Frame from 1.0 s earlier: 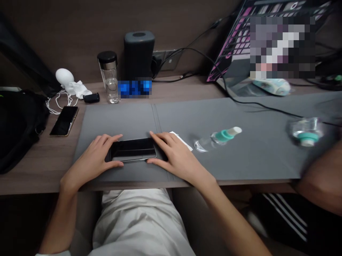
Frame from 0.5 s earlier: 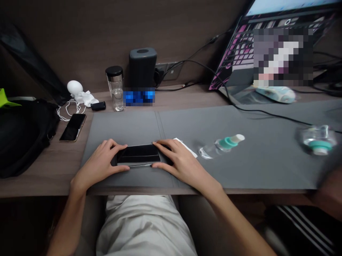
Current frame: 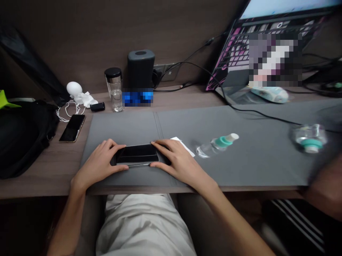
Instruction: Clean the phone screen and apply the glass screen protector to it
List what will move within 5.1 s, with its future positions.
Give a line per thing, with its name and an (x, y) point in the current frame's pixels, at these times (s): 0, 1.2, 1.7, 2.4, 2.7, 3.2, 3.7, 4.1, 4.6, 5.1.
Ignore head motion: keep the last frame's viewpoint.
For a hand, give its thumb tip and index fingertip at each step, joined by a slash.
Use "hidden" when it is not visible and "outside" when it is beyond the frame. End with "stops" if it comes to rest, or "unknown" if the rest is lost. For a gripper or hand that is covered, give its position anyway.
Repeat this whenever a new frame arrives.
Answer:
white cleaning wipe: (184, 146) (118, 159) (139, 158) (118, 159) (140, 154) (161, 144) (173, 145) stops
left hand: (128, 167)/(126, 147) (123, 166)/(119, 152) (127, 170)/(120, 152) (123, 167)/(119, 153) (125, 168)/(119, 151) (123, 166)/(126, 145) (125, 162)/(127, 152) (126, 163)/(128, 152) (124, 162)/(129, 153) (126, 159)/(128, 152)
right hand: (151, 163)/(151, 142) (121, 168)/(113, 164) (148, 166)/(136, 159) (124, 166)/(115, 162) (147, 162)/(136, 156) (163, 153)/(153, 137) (147, 162)/(142, 147) (147, 163)/(143, 147) (148, 162)/(142, 145) (147, 162)/(142, 143)

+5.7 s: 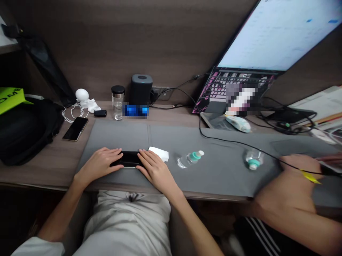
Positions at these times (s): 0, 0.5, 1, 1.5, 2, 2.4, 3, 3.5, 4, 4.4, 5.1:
left hand: (122, 165)/(125, 155) (119, 165)/(124, 157) (121, 165)/(124, 156) (122, 165)/(124, 154) (122, 165)/(125, 154) (117, 165)/(124, 156) (114, 165)/(120, 154) stops

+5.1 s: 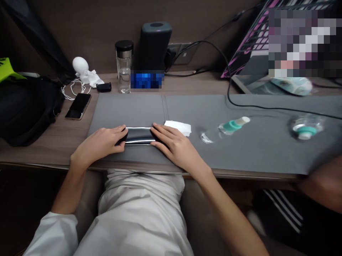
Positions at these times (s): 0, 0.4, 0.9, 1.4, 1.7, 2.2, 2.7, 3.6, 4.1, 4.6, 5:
white cleaning wipe: (179, 128) (179, 128) (179, 128) (179, 128) (179, 128) (179, 128) (179, 128) (179, 128) (179, 128) (169, 126) (156, 135)
left hand: (122, 142)/(129, 133) (127, 144)/(130, 133) (126, 145)/(131, 135) (127, 145)/(130, 135) (128, 144)/(131, 132) (128, 144)/(131, 132) (127, 144)/(130, 132) (128, 144)/(129, 132) (129, 145)/(131, 122) (133, 145)/(131, 127) (132, 146)/(132, 128)
right hand: (152, 144)/(149, 129) (152, 144)/(150, 129) (151, 144)/(151, 129) (152, 144)/(152, 125) (152, 144)/(151, 124) (152, 144)/(151, 125) (152, 144)/(151, 125) (152, 144)/(150, 128) (162, 140)/(161, 119) (174, 129)/(171, 127) (166, 138)/(157, 133)

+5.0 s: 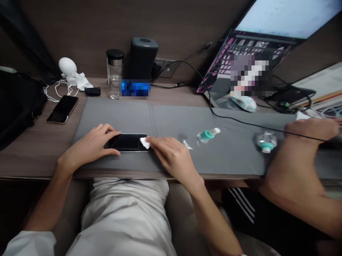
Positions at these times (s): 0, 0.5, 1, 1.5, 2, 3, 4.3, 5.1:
white cleaning wipe: (145, 142) (143, 145) (142, 145) (137, 141) (133, 139) (119, 146) (136, 139) (147, 138)
left hand: (122, 153)/(121, 135) (122, 152)/(121, 136) (123, 152)/(120, 137) (122, 152)/(119, 138) (122, 153)/(119, 137) (111, 152)/(118, 132) (114, 148)/(115, 133) (115, 149)/(118, 139)
right hand: (155, 146)/(146, 141) (145, 154)/(138, 144) (140, 159)/(137, 144) (136, 154)/(132, 140) (130, 151)/(128, 138) (113, 160)/(115, 145) (139, 147)/(133, 138) (157, 140)/(145, 134)

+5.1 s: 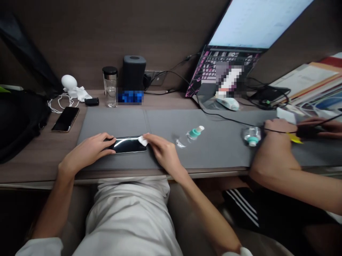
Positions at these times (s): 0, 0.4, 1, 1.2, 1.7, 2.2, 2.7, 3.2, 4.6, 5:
white cleaning wipe: (143, 140) (162, 131) stops
left hand: (116, 151)/(118, 143) (116, 152)/(119, 143) (116, 149)/(116, 140) (116, 151)/(116, 139) (117, 152)/(118, 138) stops
right hand: (152, 142)/(142, 136) (143, 145)/(139, 131) (141, 148)/(141, 130) (142, 149)/(140, 132) (144, 150)/(140, 133) (144, 151)/(142, 130) unknown

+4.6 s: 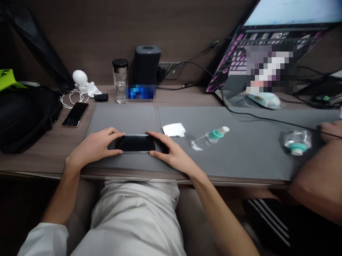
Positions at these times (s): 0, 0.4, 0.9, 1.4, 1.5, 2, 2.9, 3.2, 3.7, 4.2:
right hand: (151, 151)/(147, 133) (151, 151)/(147, 133) (151, 151)/(147, 132) (151, 152)/(152, 127) (151, 152)/(152, 127) (151, 152)/(150, 129) (125, 147)/(115, 143) (128, 146)/(117, 143) (156, 146)/(141, 144) (164, 145)/(150, 143)

